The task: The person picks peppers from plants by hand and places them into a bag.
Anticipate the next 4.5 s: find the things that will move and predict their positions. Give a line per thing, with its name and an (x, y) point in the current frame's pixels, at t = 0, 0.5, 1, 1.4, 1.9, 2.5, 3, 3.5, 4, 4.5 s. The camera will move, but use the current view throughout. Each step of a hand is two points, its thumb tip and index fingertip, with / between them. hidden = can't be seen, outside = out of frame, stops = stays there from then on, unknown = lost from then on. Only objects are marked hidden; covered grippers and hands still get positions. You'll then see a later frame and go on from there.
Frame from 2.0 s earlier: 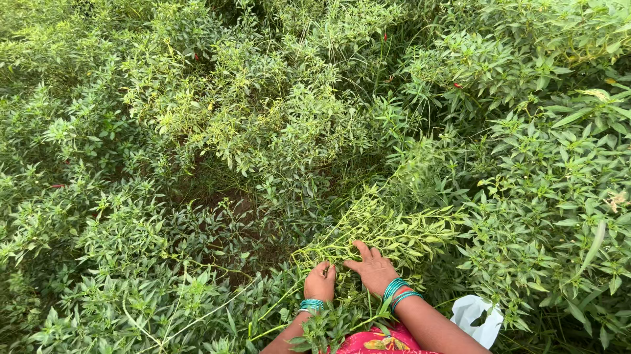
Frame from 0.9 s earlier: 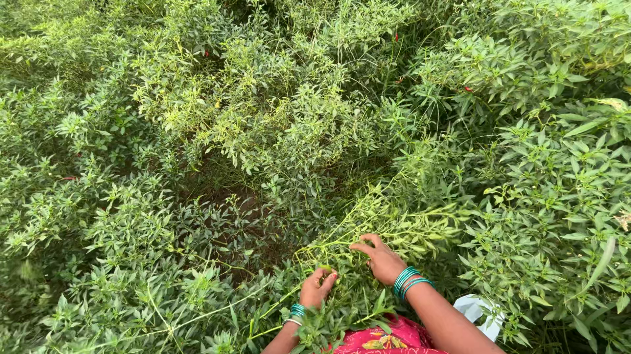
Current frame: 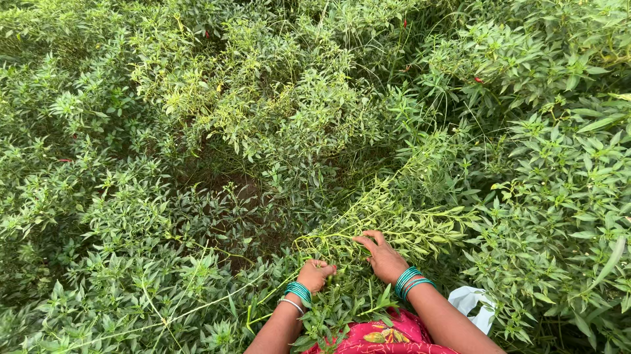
left hand: (336, 263)/(328, 262) (330, 264)/(330, 270) (344, 248)/(343, 253) (351, 253)/(351, 263) (353, 254)/(350, 256) (352, 255)/(350, 255) (351, 259)/(347, 255) (351, 258)/(346, 259) (350, 258)/(346, 249) (355, 269)/(353, 262)
right hand: (370, 260)/(353, 239) (369, 261)/(356, 235) (369, 264)/(357, 237) (368, 265)/(356, 238) (361, 273)/(353, 239) (363, 256)/(355, 241) (360, 256)/(353, 247) (363, 257)/(355, 255) (372, 264)/(355, 252) (369, 265)/(348, 252)

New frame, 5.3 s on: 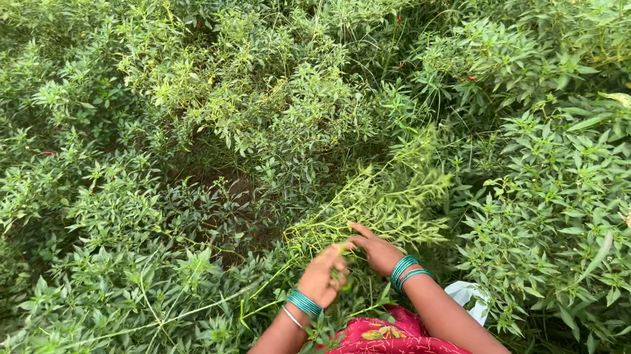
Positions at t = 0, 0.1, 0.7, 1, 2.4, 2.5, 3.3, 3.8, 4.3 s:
handful of green chili peppers: (340, 267) (316, 261) (323, 256) (338, 249) (351, 247) (351, 247) hidden hidden hidden
pale yellow-green pepper plant: (377, 208) (377, 210) (382, 215) (387, 217) (401, 221) (400, 221) (401, 219) (401, 222) (404, 231)
left hand: (337, 248)/(349, 247) (309, 240)/(322, 239) (311, 236)/(323, 236) (327, 230)/(339, 229) (346, 234)/(353, 229) (343, 231)/(353, 226) (304, 218)/(310, 224) (329, 269)/(329, 263) (321, 258)/(322, 255)
right hand: (372, 252)/(348, 243) (374, 255)/(351, 243) (375, 258)/(349, 249) (360, 253)/(349, 242) (379, 246)/(379, 233) (379, 244)/(375, 233) (390, 244)/(385, 234) (386, 249)/(385, 235) (373, 267)/(385, 249)

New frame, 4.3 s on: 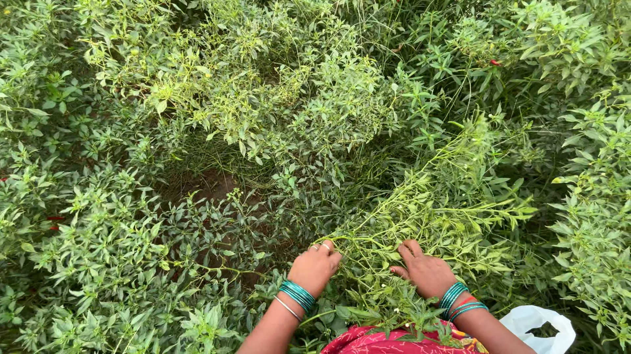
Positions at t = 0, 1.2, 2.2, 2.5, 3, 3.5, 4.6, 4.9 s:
handful of green chili peppers: hidden (281, 224) (303, 237) (307, 239) (279, 229) (282, 249) hidden hidden
pale yellow-green pepper plant: (422, 226) (420, 226) (431, 237) (425, 234) (424, 237) (428, 242) (433, 257) (432, 254)
left hand: (333, 264)/(333, 260) (278, 197)/(279, 205) (300, 234)/(290, 233) (309, 237)/(313, 242) (271, 211)/(275, 213) (281, 235)/(285, 237) (303, 238)/(285, 240) (301, 236)/(289, 243)
right hand: (391, 269)/(401, 247) (393, 273)/(402, 255) (419, 301)/(421, 281) (417, 297)/(418, 276) (412, 297)/(415, 277) (424, 307)/(429, 291) (433, 338)/(434, 316) (432, 335)/(430, 314)

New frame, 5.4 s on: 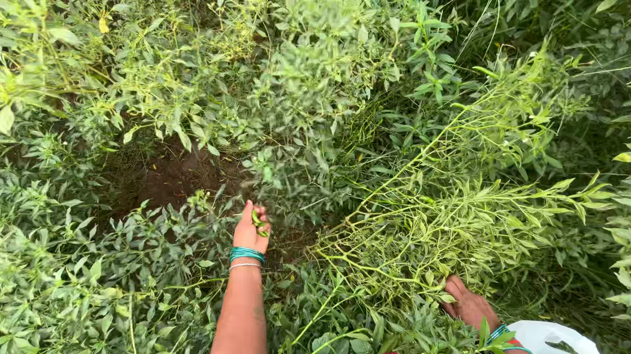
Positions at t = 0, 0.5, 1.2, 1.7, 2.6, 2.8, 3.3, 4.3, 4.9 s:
handful of green chili peppers: (259, 222) (266, 214) hidden hidden (237, 242) hidden hidden hidden (252, 218)
pale yellow-green pepper plant: (442, 214) (443, 213) (445, 208) (447, 207) (446, 204) (449, 202) (466, 221) (462, 246) (461, 243)
dark green leafy pepper plant: (84, 290) (84, 290) (84, 290) (99, 288) (154, 200) (209, 186) (435, 210) (419, 343) (427, 351)
left hand: (247, 202)/(254, 211) (253, 188)/(258, 199) (248, 249)/(250, 247) (208, 285)/(211, 278) (236, 225)/(231, 213) (256, 221)/(254, 206) (334, 233)/(328, 218) (376, 308)/(382, 300) (249, 191)/(255, 186)
right hand: (442, 302)/(444, 288) (443, 300)/(444, 283) (448, 287)/(446, 266) (445, 284)/(449, 270) (449, 282)/(449, 266) (451, 279)/(453, 262) (462, 298)/(457, 251) (408, 290)/(411, 241) (398, 294)/(406, 234)

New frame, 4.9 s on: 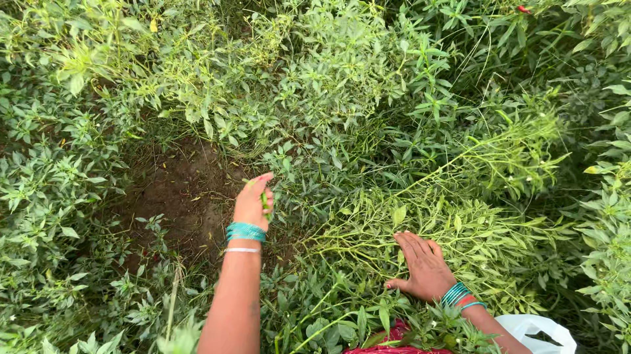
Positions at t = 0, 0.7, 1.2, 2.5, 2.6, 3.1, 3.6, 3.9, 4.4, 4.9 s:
handful of green chili peppers: (264, 202) hidden hidden (296, 223) (300, 214) (352, 246) (250, 221) (366, 275) outside outside
pale yellow-green pepper plant: (439, 224) (462, 225) (453, 220) (462, 228) (462, 226) (459, 217) (260, 147) (260, 147) hidden hidden
bushy green pepper plant: (340, 79) (355, 83) (344, 114) (401, 257) (400, 254) (407, 251) (358, 163) stops
left hand: (266, 178)/(270, 176) (331, 143)/(334, 151) (338, 182)/(335, 178) (287, 197)/(291, 189) (293, 190)/(297, 184) (359, 250)/(359, 239) (277, 209)/(279, 191) (362, 276)/(376, 259) outside outside
right hand: (385, 284)/(396, 231) (386, 281)/(399, 240) (381, 274)/(388, 237) (411, 307)/(396, 278) (416, 306)/(399, 279) (403, 285)/(394, 261) (451, 303)/(439, 282) (508, 338)/(487, 317) (617, 348)/(571, 323) outside

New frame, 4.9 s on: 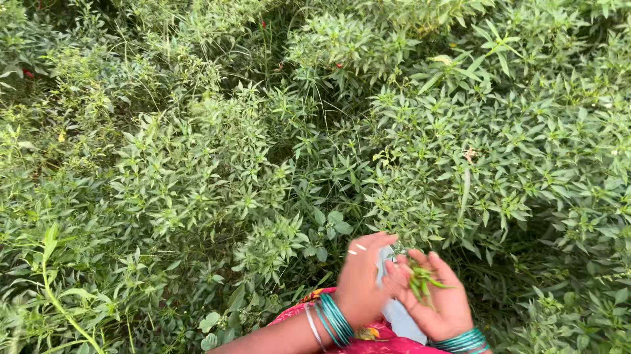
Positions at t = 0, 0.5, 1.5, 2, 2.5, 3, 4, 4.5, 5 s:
white plastic bag: (397, 305) (386, 296) (395, 290) (392, 314) stops
bushy green pepper plant: (207, 172) (207, 172) (207, 172) (207, 172) (207, 172) (207, 172) (200, 179) (196, 180) (214, 202)
left hand: (402, 268)/(391, 238) (380, 296)/(389, 292) (363, 283)/(372, 258) (327, 269)/(331, 253) (185, 297)/(182, 273) (190, 313)/(182, 290) (211, 308)/(208, 291) (177, 280)/(175, 273) (93, 269)/(83, 275)
right hand: (435, 257)/(415, 255) (424, 266)/(408, 273) (392, 284)/(382, 284) (389, 287)/(380, 281) (376, 258)/(363, 250) (271, 243)/(267, 236) (197, 255)/(204, 246) (192, 256)/(198, 253) (235, 268)/(232, 267)

